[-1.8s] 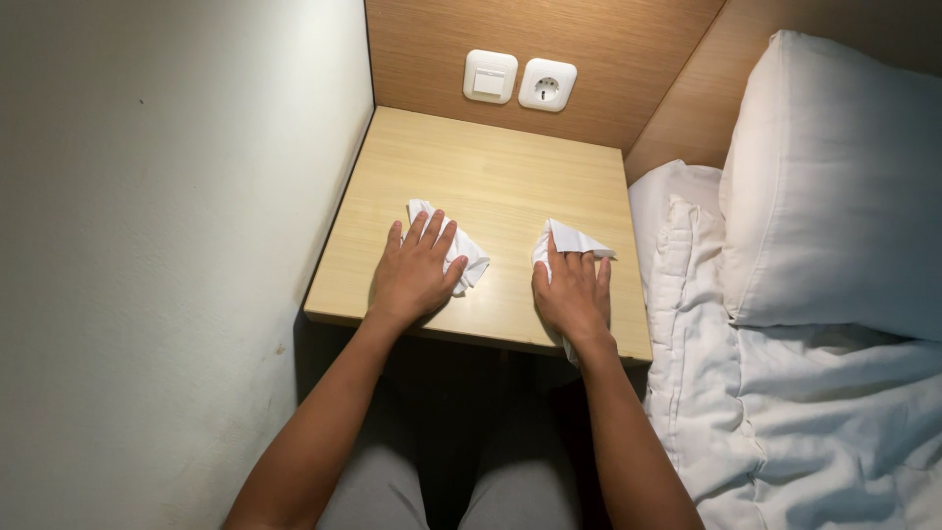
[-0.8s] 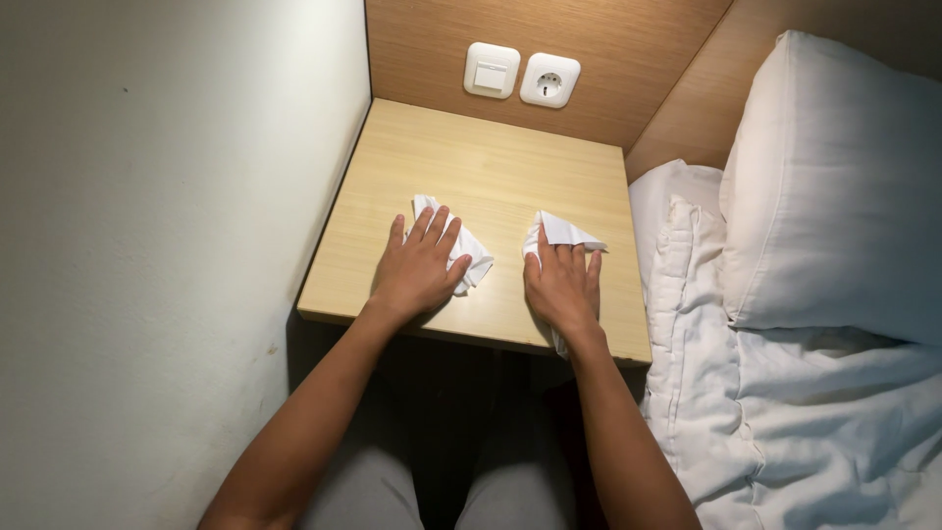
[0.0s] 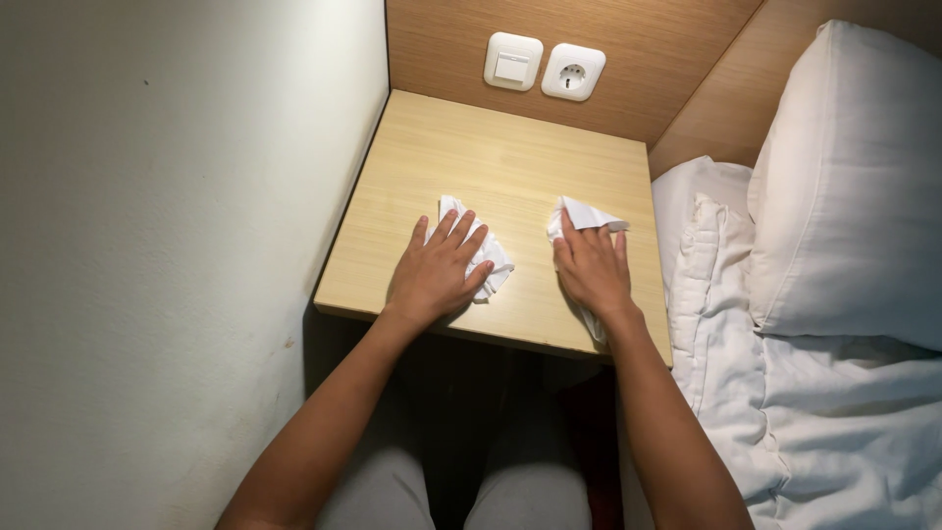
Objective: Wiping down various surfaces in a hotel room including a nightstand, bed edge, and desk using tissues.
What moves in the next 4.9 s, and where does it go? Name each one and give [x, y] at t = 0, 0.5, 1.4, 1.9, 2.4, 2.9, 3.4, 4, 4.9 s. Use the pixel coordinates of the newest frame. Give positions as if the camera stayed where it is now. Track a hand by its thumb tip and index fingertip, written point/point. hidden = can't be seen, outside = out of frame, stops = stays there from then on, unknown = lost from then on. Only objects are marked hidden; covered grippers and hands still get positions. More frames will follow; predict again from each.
white tissue: [480, 250] [469, 243] [472, 246] [473, 245] [475, 246] [472, 241] [479, 245] [477, 249] [466, 232]
white tissue: [583, 221] [532, 220] [540, 220] [610, 221] [551, 218] [531, 216] [611, 217] [566, 217] [555, 225]
left hand: [488, 265]/[480, 227] [484, 255]/[473, 222] [482, 256]/[470, 224] [482, 256]/[473, 220] [484, 257]/[476, 226] [489, 257]/[480, 225] [490, 256]/[480, 224] [491, 257]/[478, 227] [484, 230]/[475, 218]
right hand: [555, 241]/[562, 210] [509, 243]/[517, 209] [519, 242]/[528, 210] [578, 232]/[594, 202] [532, 242]/[534, 209] [514, 245]/[517, 208] [583, 232]/[594, 202] [537, 229]/[550, 209] [536, 226]/[539, 213]

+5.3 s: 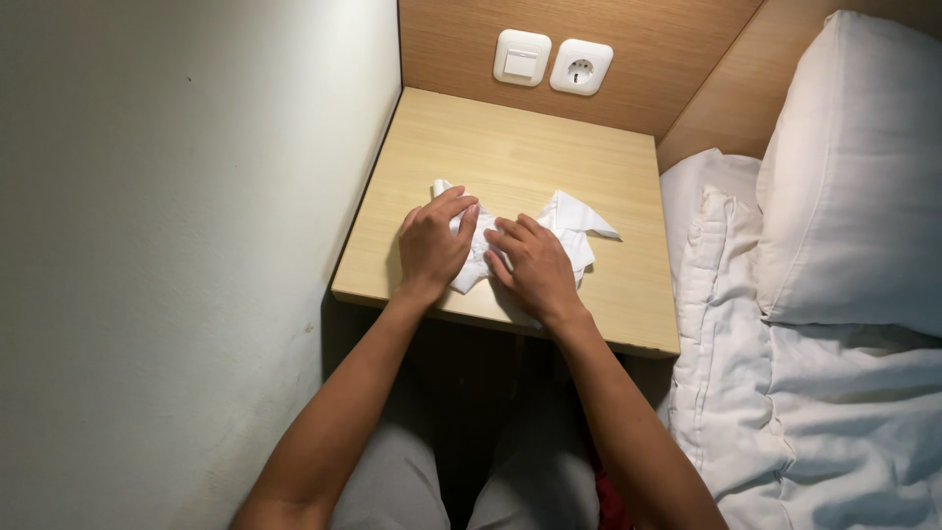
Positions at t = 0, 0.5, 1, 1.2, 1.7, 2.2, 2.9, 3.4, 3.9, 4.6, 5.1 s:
white tissue: [474, 243] [483, 221] [459, 215] [467, 218] [507, 213] [573, 167] hidden hidden hidden hidden hidden
white tissue: [571, 231] [569, 222] [594, 221] [580, 218] [562, 209] [630, 150] hidden hidden hidden hidden hidden
left hand: [473, 207]/[475, 201] [507, 245]/[489, 206] [478, 234]/[465, 202] [484, 241]/[470, 206] [516, 229]/[507, 202] [579, 182]/[565, 155] outside unknown
right hand: [488, 254]/[488, 233] [534, 239]/[551, 205] [567, 238]/[574, 208] [556, 235]/[565, 206] [542, 228]/[548, 201] [606, 183]/[612, 151] outside unknown

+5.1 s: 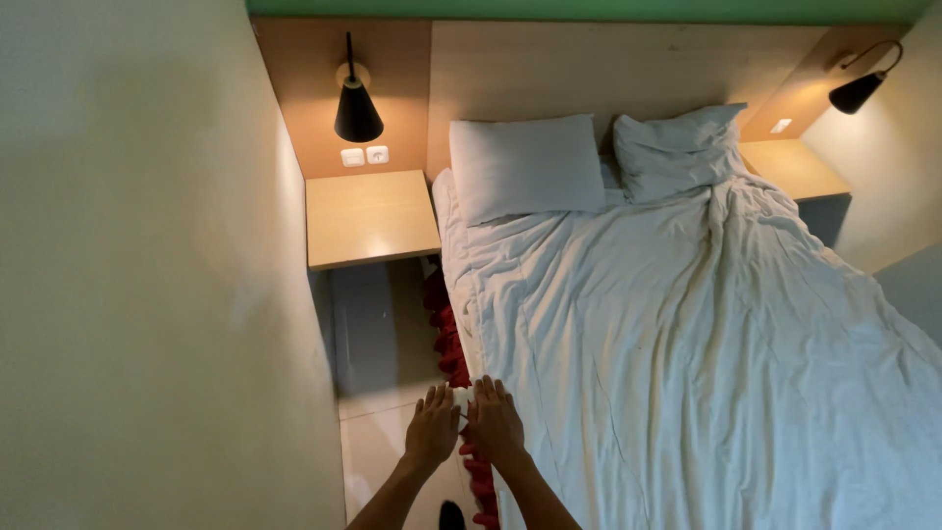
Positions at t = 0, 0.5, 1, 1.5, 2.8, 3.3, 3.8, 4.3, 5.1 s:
white tissue: [456, 402] [531, 461] outside outside outside outside outside outside outside
white tissue: [474, 392] [556, 450] [618, 526] outside outside outside outside outside outside
left hand: [456, 410]/[448, 390] [531, 468]/[521, 443] outside/[569, 523] outside outside outside outside outside outside
right hand: [475, 406]/[481, 387] [554, 467]/[559, 443] outside/[616, 523] outside outside outside outside outside outside

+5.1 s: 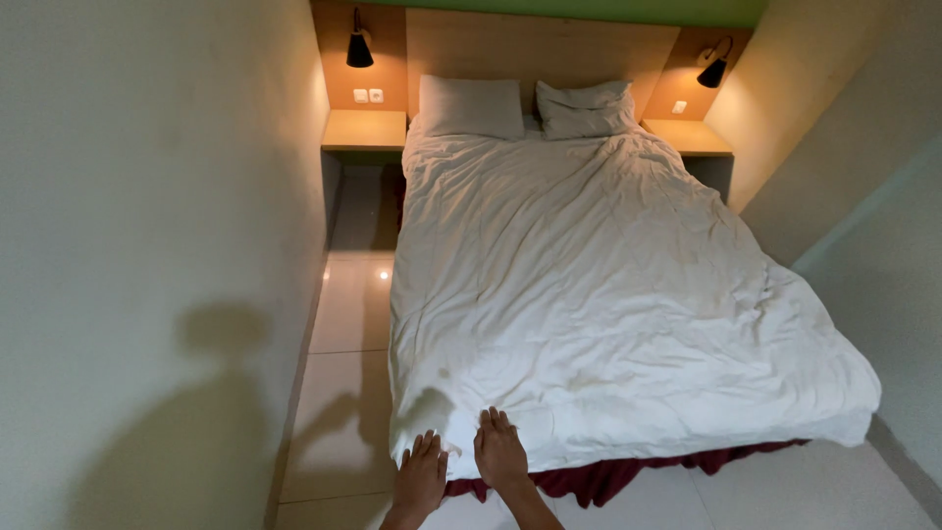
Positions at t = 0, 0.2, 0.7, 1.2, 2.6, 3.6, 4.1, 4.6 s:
white tissue: [447, 450] [469, 451] [531, 465] [596, 510] outside outside outside outside
white tissue: [484, 417] [505, 422] [579, 455] [653, 519] outside outside outside outside
left hand: [444, 455]/[435, 438] [466, 453]/[459, 436] [528, 467]/[522, 446] [593, 509]/[589, 486] outside outside outside outside
right hand: [480, 431]/[487, 411] [500, 436]/[507, 417] [566, 466]/[578, 450] [638, 526]/[652, 515] outside outside outside outside

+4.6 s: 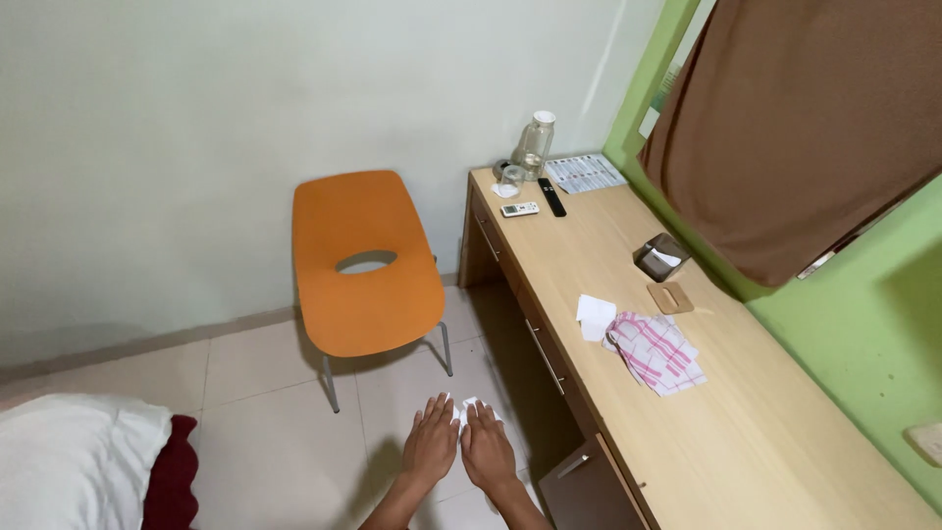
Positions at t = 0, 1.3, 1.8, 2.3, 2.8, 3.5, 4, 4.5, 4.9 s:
white tissue: [455, 415] [550, 213] [542, 225] [538, 227] [538, 227] [528, 253] [530, 268] [530, 268] hidden
white tissue: [473, 408] [559, 222] [573, 241] [586, 235] [586, 235] [586, 235] [586, 235] [586, 235] hidden
left hand: [456, 422]/[450, 402] [549, 228]/[546, 216] [554, 251]/[551, 237] [564, 254]/[567, 243] [567, 268]/[570, 252] [556, 256]/[560, 242] [535, 236]/[531, 224] [452, 247]/[441, 236] [337, 293]/[312, 291]
right hand: [467, 428]/[471, 408] [551, 233]/[561, 225] [558, 254]/[570, 240] [561, 235]/[571, 221] [561, 227]/[570, 210] [557, 224]/[568, 211] [539, 234]/[547, 220] [452, 246]/[449, 234] [334, 288]/[319, 275]

